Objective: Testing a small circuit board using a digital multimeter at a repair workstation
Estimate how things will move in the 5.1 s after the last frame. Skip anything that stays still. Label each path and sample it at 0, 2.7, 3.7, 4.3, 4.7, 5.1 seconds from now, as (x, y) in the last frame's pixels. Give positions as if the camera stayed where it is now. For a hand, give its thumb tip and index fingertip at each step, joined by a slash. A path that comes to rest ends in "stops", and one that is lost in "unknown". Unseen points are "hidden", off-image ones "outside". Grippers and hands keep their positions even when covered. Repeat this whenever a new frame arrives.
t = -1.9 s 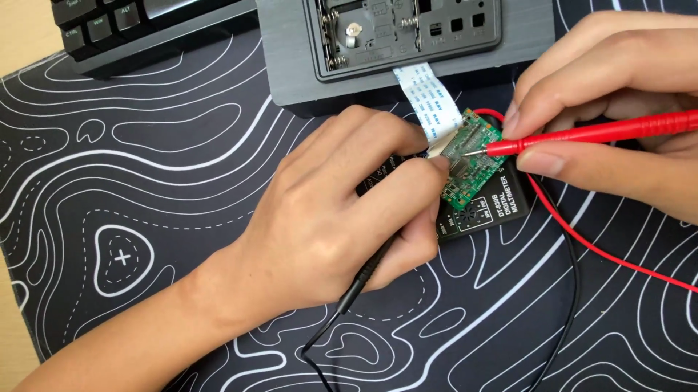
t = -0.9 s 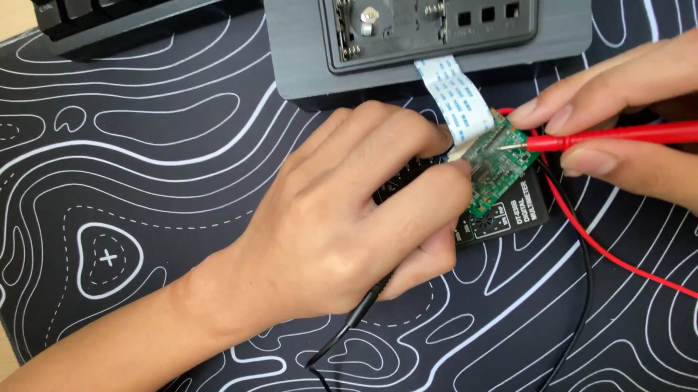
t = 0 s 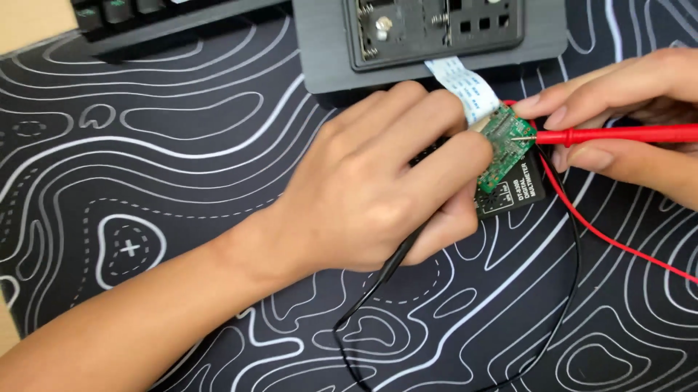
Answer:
red multimeter probe: (627, 135) hidden (655, 100) (635, 117) (637, 125) (643, 118)
black multimeter probe: (404, 250) (403, 220) (414, 216) (424, 225) stops
green circuit board with ribbon cable: (504, 146) (501, 123) (507, 124) (512, 141) stops
left hand: (452, 152)/(450, 167) (443, 129)/(459, 146) (475, 139)/(474, 139) (480, 164)/(483, 157) (481, 166)/(481, 159) (481, 166)/(488, 158)

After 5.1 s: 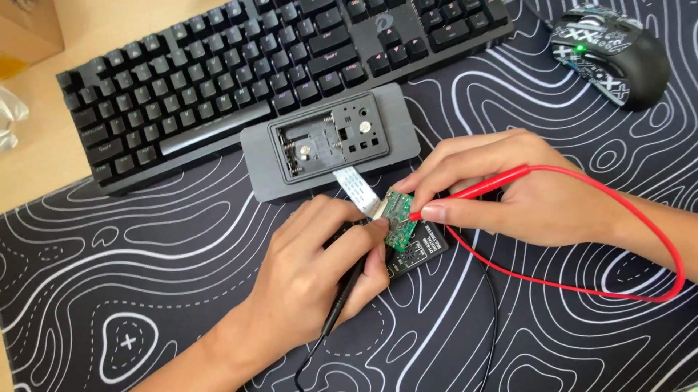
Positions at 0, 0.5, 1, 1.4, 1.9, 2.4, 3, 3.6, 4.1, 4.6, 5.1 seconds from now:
black multimeter probe: (346, 287) (347, 287) (336, 283) (335, 280) (307, 287) (312, 285) (314, 267) (325, 277) (319, 287) (320, 283) (324, 282)
left hand: (379, 238)/(380, 232) (380, 236)/(383, 225) (374, 247)/(387, 222) (366, 248)/(372, 217) (356, 251)/(373, 221) (365, 260)/(368, 245) (369, 252)/(369, 232) (380, 247)/(375, 233) (376, 258)/(376, 244) (378, 248)/(376, 235) (380, 250)/(375, 238)

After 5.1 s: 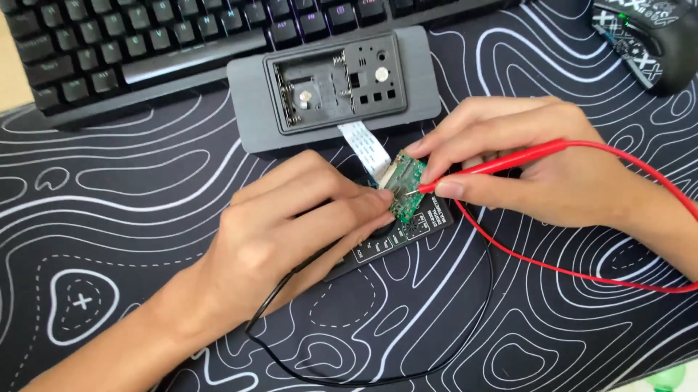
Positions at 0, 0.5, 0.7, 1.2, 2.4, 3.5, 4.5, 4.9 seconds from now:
black multimeter probe: (324, 250) (322, 255) (325, 247) (325, 245) (339, 233) (334, 235) (322, 204) (326, 214)
left hand: (391, 219)/(388, 205) (388, 226)/(382, 213) (391, 219)/(389, 208) (389, 226)/(384, 216) (390, 230)/(393, 209) (391, 228)/(397, 204) (385, 215)/(392, 190) (383, 219)/(388, 190)

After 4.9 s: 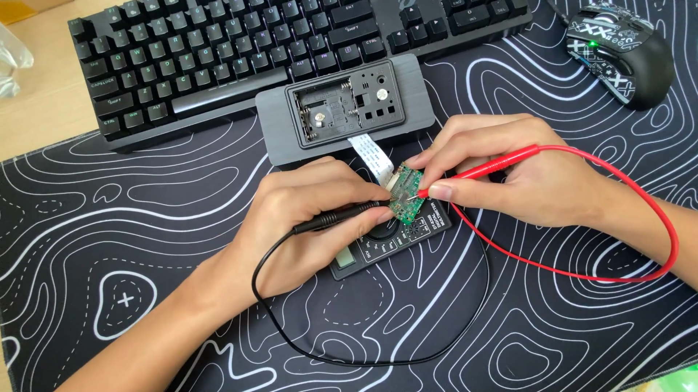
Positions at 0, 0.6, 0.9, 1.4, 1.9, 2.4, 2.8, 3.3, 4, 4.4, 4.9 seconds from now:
black multimeter probe: (339, 216) (341, 228) (344, 234) (341, 230) (332, 219) (354, 224) (342, 226) (337, 230) (346, 228) stops
left hand: (387, 219)/(391, 194) (390, 221)/(394, 203) (390, 223)/(395, 203) (388, 224)/(394, 203) (382, 221)/(389, 197) (401, 219)/(402, 197) (390, 222)/(396, 201) (388, 227)/(395, 208) (396, 221)/(397, 200) stops

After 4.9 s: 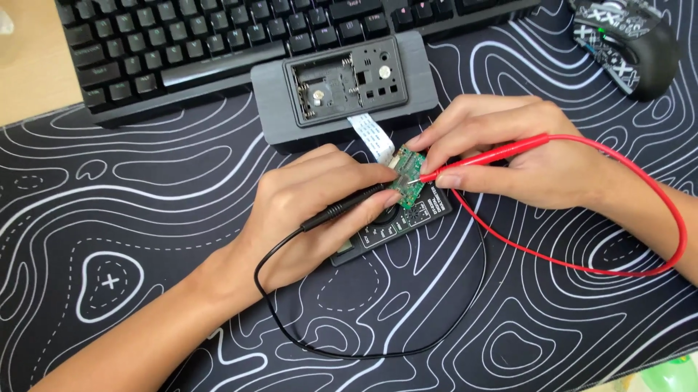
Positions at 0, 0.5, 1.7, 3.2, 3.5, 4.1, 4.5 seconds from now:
right hand: (438, 181)/(425, 171) (436, 174)/(427, 169) (437, 167)/(425, 161) stops

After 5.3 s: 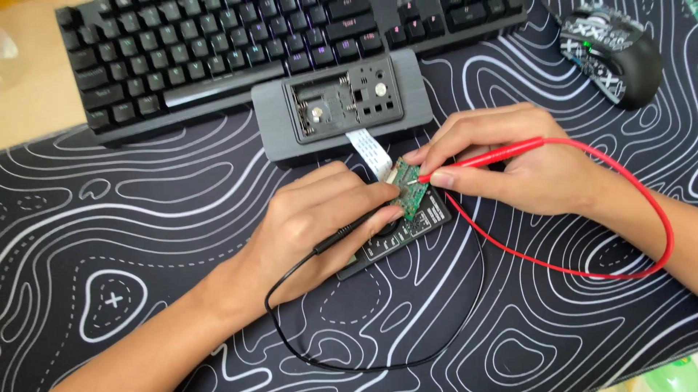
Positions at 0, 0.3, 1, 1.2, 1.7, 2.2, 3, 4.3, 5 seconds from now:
right hand: (432, 181)/(423, 173) (432, 177)/(421, 171) (432, 179)/(421, 174) (432, 178)/(422, 174) (432, 180)/(422, 174) (433, 182)/(424, 176) (431, 183)/(423, 179) (441, 187)/(432, 190) (433, 193)/(422, 190)

